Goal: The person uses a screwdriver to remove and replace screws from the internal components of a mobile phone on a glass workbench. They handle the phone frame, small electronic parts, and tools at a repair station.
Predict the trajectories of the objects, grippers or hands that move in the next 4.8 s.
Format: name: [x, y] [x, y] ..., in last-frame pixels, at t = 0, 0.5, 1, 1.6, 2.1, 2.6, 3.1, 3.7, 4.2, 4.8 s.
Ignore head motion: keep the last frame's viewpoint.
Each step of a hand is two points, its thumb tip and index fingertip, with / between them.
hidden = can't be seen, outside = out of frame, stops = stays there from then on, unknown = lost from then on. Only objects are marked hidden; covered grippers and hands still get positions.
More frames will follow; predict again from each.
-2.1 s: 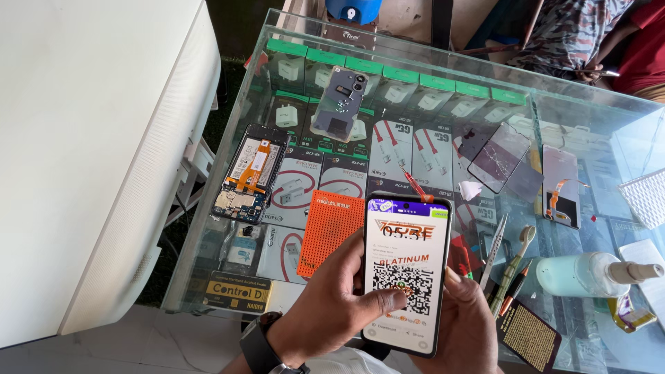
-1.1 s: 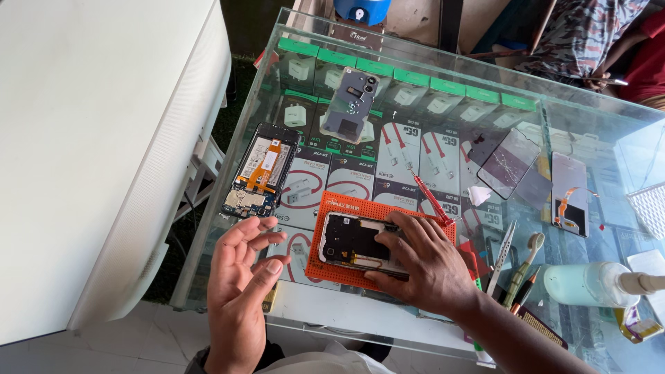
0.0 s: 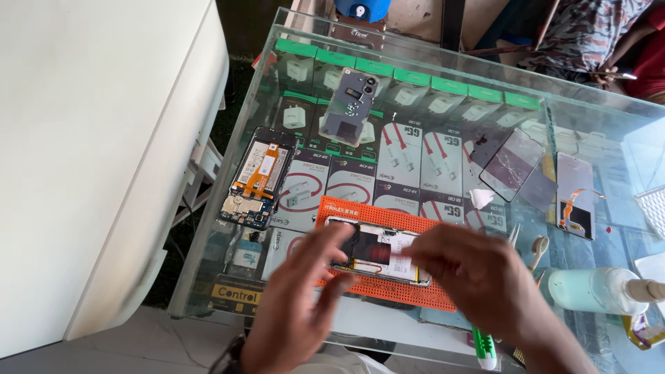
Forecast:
red precision screwdriver: [393, 255] [463, 256] [475, 293] [489, 306] [505, 259] [455, 210] [446, 209] [442, 197] [431, 194] [418, 225]
grey phone back cover: [349, 107] [349, 107] [358, 110] [353, 145] [381, 183] stops
left hand: [350, 277]/[339, 231] [365, 273]/[392, 259] [371, 135]/[347, 109] [338, 176]/[329, 158] [343, 191]/[361, 167] [348, 191]/[360, 160] [321, 243]/[324, 214] [358, 220]/[357, 189] [340, 242]/[338, 212] [323, 263]/[320, 221]
right hand: [423, 257]/[416, 248] [468, 259]/[476, 254] [472, 299]/[490, 285] [481, 314]/[497, 301] [489, 266]/[509, 256] [447, 210]/[465, 205] [442, 211]/[461, 207] [439, 197]/[459, 193] [431, 193]/[447, 189] [416, 223]/[435, 217]

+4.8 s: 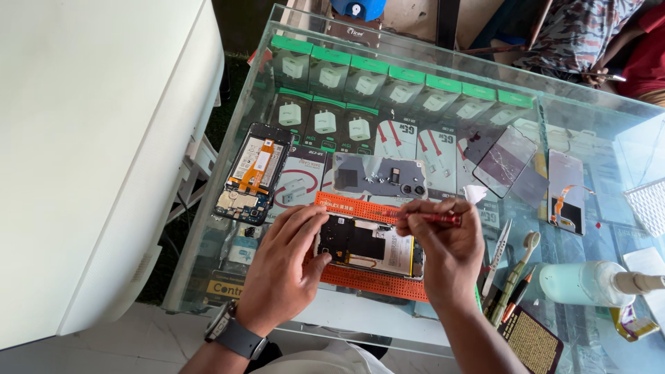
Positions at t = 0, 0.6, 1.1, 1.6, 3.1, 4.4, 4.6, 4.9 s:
red precision screwdriver: [422, 217] [401, 223] [398, 224] [399, 225] [398, 225] [397, 226] [388, 221] [360, 204]
left hand: [326, 256]/[323, 215] [326, 258]/[323, 217] [330, 258]/[329, 216] [349, 263]/[346, 216] [351, 263]/[346, 220] [352, 263]/[344, 215] [351, 263]/[343, 214] [339, 267]/[334, 208]
right hand: [418, 218]/[436, 212] [398, 223]/[414, 217] [398, 226]/[414, 218] [398, 226]/[415, 219] [397, 228]/[413, 219] [395, 227]/[413, 219] [379, 224]/[390, 213] [350, 210]/[358, 197]

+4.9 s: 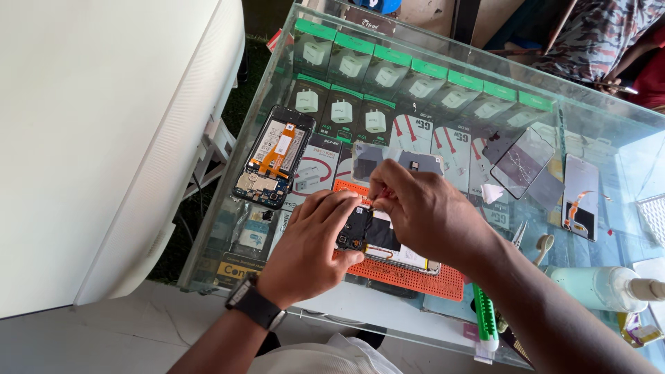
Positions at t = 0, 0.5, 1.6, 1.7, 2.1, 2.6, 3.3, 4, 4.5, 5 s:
red precision screwdriver: [384, 194] [389, 188] [382, 191] [381, 191] [426, 181] [437, 178] [434, 177] [437, 186] [402, 198] [434, 187]
left hand: [357, 256]/[356, 197] [344, 255]/[350, 195] stops
right hand: [374, 200]/[383, 187] [380, 200]/[393, 174] [378, 197]/[384, 181] [378, 199]/[383, 180] [421, 183]/[439, 171] [439, 178]/[461, 176] [434, 177]/[457, 174] [434, 183]/[460, 179] [395, 202]/[419, 192] [433, 184]/[457, 183]

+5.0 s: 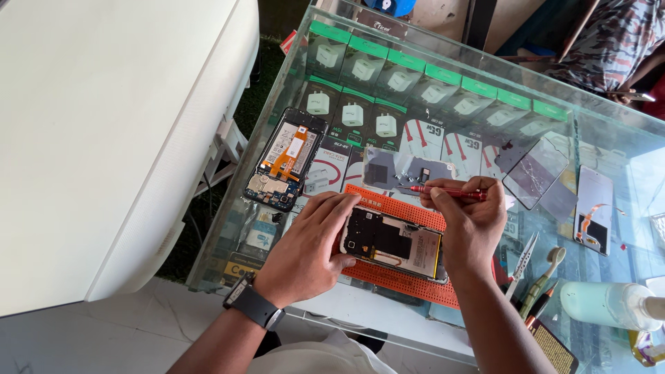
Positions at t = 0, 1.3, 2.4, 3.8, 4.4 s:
red precision screwdriver: [442, 192] [449, 191] [404, 204] [401, 206] [401, 201]
left hand: [351, 261]/[353, 195] [353, 261]/[356, 196] [351, 261]/[352, 194] [353, 260]/[353, 193] [349, 244]/[343, 184]
right hand: [441, 189]/[465, 189] [448, 189]/[471, 188] [401, 205]/[426, 201] [399, 205]/[421, 200] [400, 199]/[422, 197]

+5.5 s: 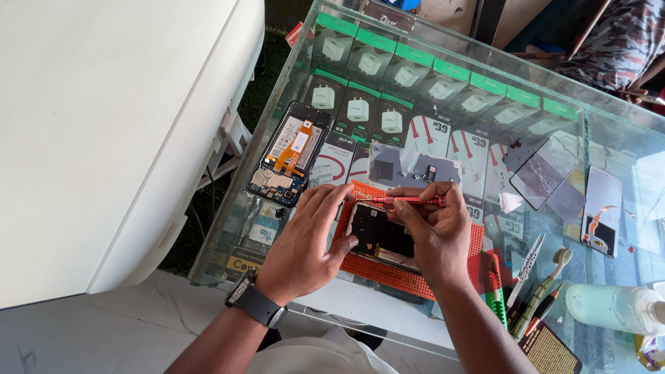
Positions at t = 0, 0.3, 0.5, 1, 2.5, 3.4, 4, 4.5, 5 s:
red precision screwdriver: [403, 199] [405, 201] [405, 201] [405, 202] [407, 202] [410, 204] [429, 211] [424, 212] [423, 211]
right hand: [403, 201]/[423, 198] [404, 201]/[424, 198] [406, 200]/[427, 198] [404, 201]/[424, 198] [407, 201]/[428, 199] [407, 206]/[429, 199] [426, 209]/[450, 205] [425, 209]/[447, 205] [422, 208]/[443, 204]

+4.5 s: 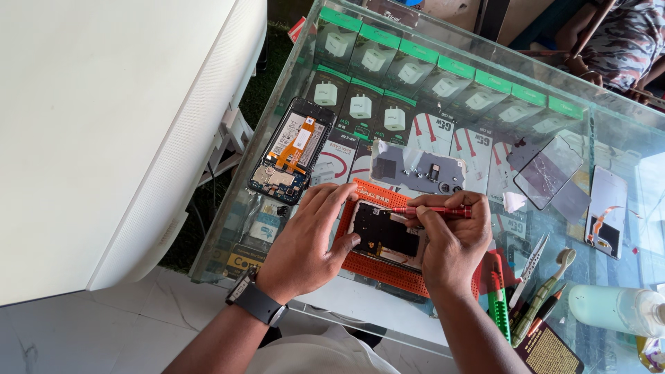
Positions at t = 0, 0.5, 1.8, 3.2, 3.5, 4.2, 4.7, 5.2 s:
red precision screwdriver: [427, 211] [426, 210] [411, 207] [411, 207] [411, 207] [375, 174] stops
right hand: [428, 209]/[450, 205] [425, 207]/[446, 203] [411, 206]/[431, 203] [411, 207]/[431, 204] [409, 207]/[429, 205] [348, 181]/[369, 165] [364, 185]/[372, 172] [361, 183]/[376, 162]

